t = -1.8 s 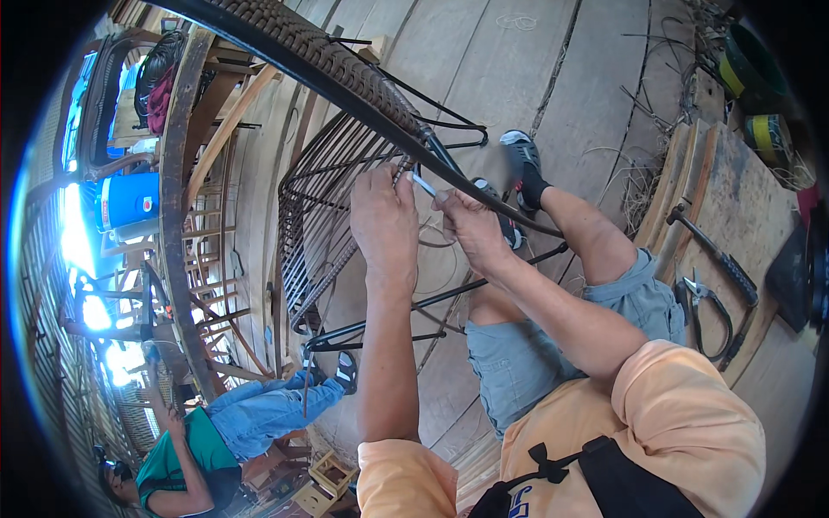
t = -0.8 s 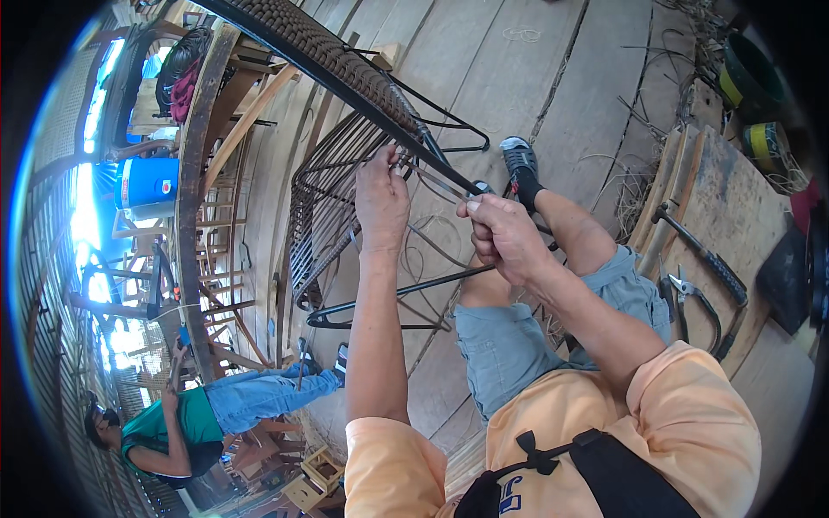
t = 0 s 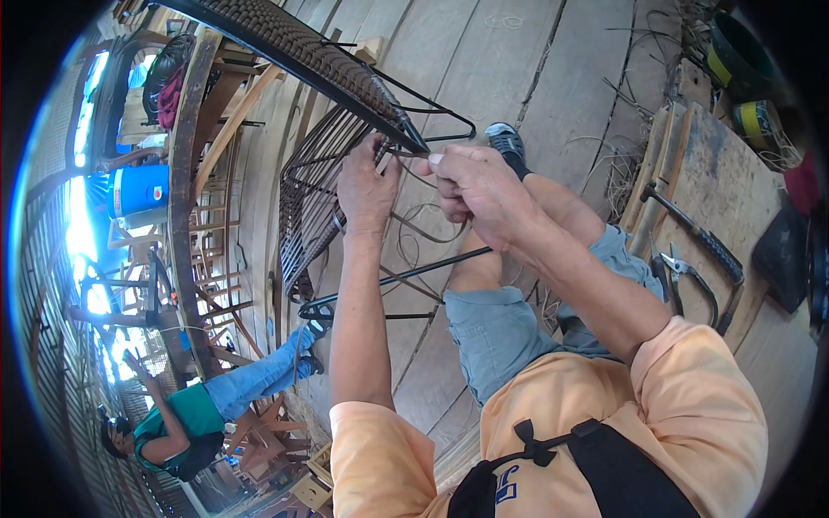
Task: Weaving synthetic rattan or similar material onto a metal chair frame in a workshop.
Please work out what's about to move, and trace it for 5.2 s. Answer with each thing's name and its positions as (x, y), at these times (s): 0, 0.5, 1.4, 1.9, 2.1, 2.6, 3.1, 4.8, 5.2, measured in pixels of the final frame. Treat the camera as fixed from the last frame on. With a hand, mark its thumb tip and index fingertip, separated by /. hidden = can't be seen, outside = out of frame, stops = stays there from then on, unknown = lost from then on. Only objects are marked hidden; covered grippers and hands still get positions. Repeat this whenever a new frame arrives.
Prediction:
long brown synthetic rattan strand: (421, 179) (416, 265) (475, 228) (481, 222) (476, 225) (470, 251) (434, 189) (432, 199) (408, 186)
left hand: (389, 157)/(379, 137) (363, 124)/(365, 122) (376, 112)/(376, 114) (373, 114)/(372, 116) (360, 114)/(356, 115) (459, 232)/(454, 223) (391, 159)/(380, 143) (391, 148)/(377, 151) (394, 153)/(383, 154)
right hand: (431, 160)/(424, 176) (448, 337)/(442, 323) (526, 259)/(491, 302) (498, 275)/(507, 288) (494, 278)/(507, 289) (432, 188)/(419, 202) (467, 217)/(462, 226) (532, 197)/(506, 193) (408, 188)/(406, 184)

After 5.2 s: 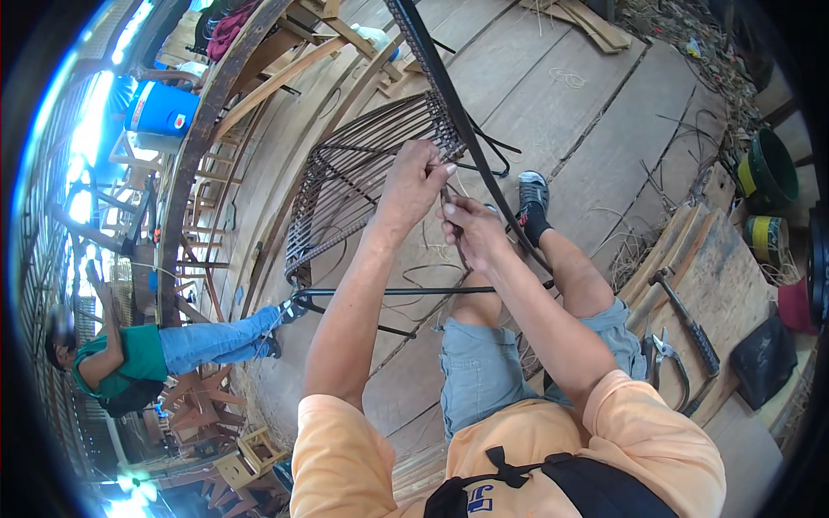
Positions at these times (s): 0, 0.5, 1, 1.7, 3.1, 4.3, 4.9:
long brown synthetic rattan strand: (448, 207) (450, 221) (440, 229) (453, 235) (451, 189) (417, 217) (451, 224)
left hand: (447, 170)/(436, 167) (453, 180)/(447, 175) (429, 155)/(420, 154) (424, 138)/(412, 144) (429, 217)/(410, 220) (410, 245)/(401, 254) (444, 284)/(439, 282)
right hand: (446, 209)/(444, 204) (446, 182)/(439, 181) (444, 244)/(439, 241) (454, 281)/(451, 276) (457, 199)/(457, 190) (456, 180)/(462, 163) (462, 174)/(464, 159)

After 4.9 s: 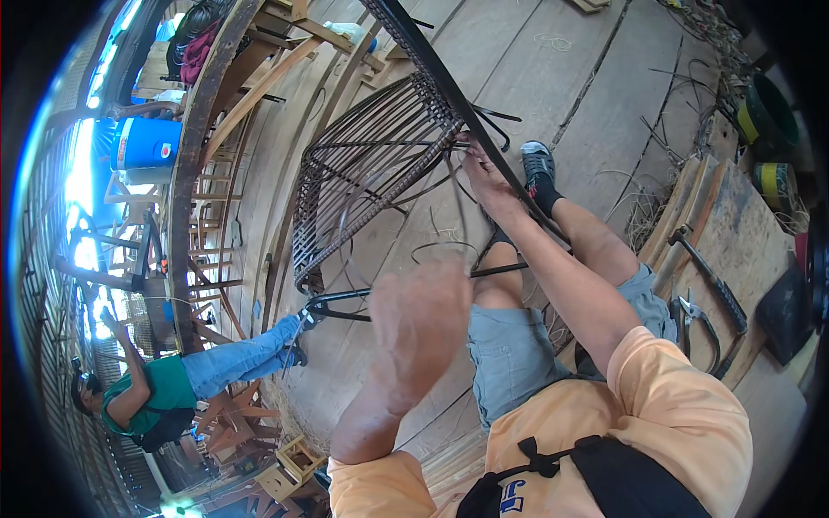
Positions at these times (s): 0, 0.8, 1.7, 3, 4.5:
long brown synthetic rattan strand: (459, 207) (446, 183) (494, 274) (620, 256) (479, 487)
left hand: (460, 272)/(454, 271) (421, 201)/(414, 187) (528, 306)/(547, 300) (516, 301)/(509, 288) (492, 334)/(483, 321)
right hand: (461, 154)/(461, 138) (450, 165)/(452, 156) (514, 262)/(489, 264) (686, 400)/(672, 394) outside

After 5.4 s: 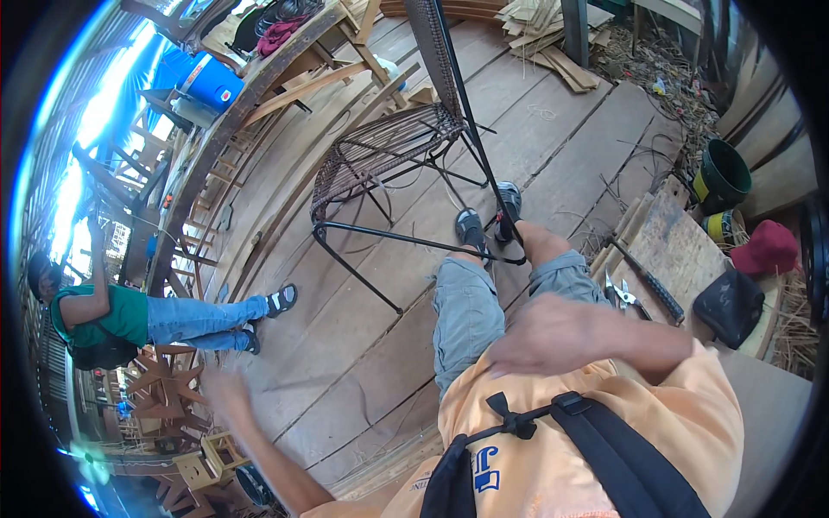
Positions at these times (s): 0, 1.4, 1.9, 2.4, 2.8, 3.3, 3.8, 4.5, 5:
long brown synthetic rattan strand: (376, 376) (543, 312) (420, 370) (360, 322) (476, 365) (434, 211) (428, 259) (411, 271) (436, 233)
left hand: (233, 371)/(215, 367) (351, 253)/(349, 253) (226, 468)/(219, 472) (289, 362)/(298, 379) (413, 372)/(399, 369) (354, 246)/(344, 242) (447, 357)/(442, 354) (261, 389)/(256, 395) (377, 288)/(375, 274)
right hand: (500, 370)/(507, 356) (771, 340)/(765, 353) (535, 277)/(544, 282) (404, 281)/(409, 276) (487, 270)/(500, 265) (492, 260)/(504, 259) (446, 239)/(453, 241) (603, 215)/(603, 214) (501, 250)/(491, 246)

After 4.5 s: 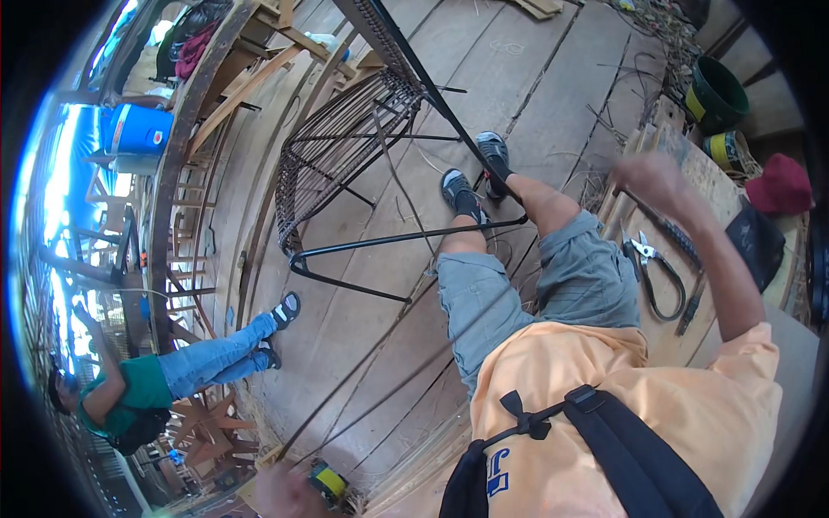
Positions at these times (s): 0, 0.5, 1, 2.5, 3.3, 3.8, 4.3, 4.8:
long brown synthetic rattan strand: (402, 317) (421, 234) (425, 215) (413, 182) (472, 123) (564, 143) (596, 141) (548, 145)
left hand: (291, 468)/(288, 469) (372, 312)/(366, 297) (424, 283)/(418, 283) (399, 133)/(386, 140) (542, 159)/(545, 161) (518, 116)/(527, 106) (533, 119)/(545, 112) (638, 269)/(635, 269)
right hand: (616, 177)/(615, 174) (501, 236)/(489, 233) (487, 194)/(477, 187) (421, 131)/(408, 123) (699, 219)/(698, 217) (726, 196)/(724, 197) (703, 177)/(697, 174) (580, 151)/(586, 154)

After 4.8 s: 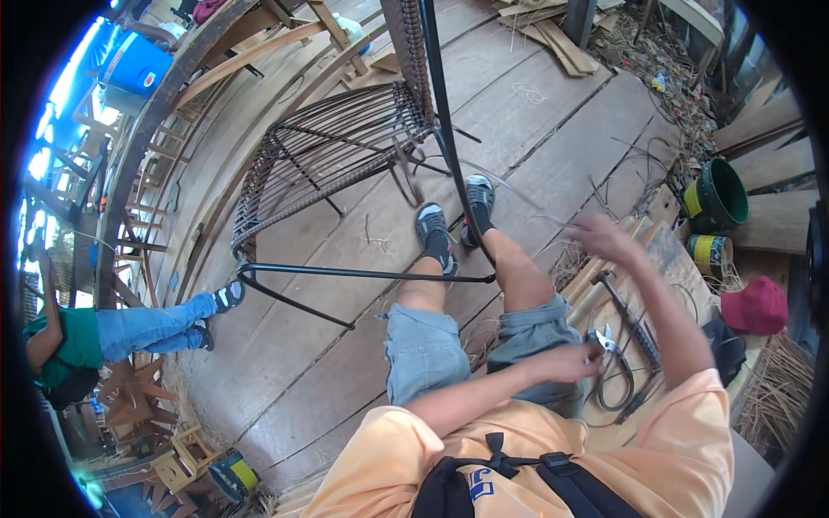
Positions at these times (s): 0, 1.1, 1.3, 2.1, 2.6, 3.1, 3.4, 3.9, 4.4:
long brown synthetic rattan strand: (551, 216) (428, 165) (466, 173) (424, 160) (428, 169) (421, 170) (437, 166) (431, 159) (435, 157)
left hand: (599, 365)/(597, 361) (389, 159)/(402, 136) (398, 158)/(410, 137) (410, 153)/(405, 139) (409, 151)/(403, 137) (407, 164)/(408, 160) (411, 147)/(412, 140) (420, 144)/(413, 137) (423, 144)/(417, 136)
right hand: (580, 233)/(584, 236) (447, 181)/(442, 176) (499, 210)/(505, 216) (448, 144)/(429, 149) (430, 150)/(423, 152) (444, 154)/(438, 151) (446, 153)/(438, 151) (432, 157)/(424, 170) (442, 146)/(443, 164)

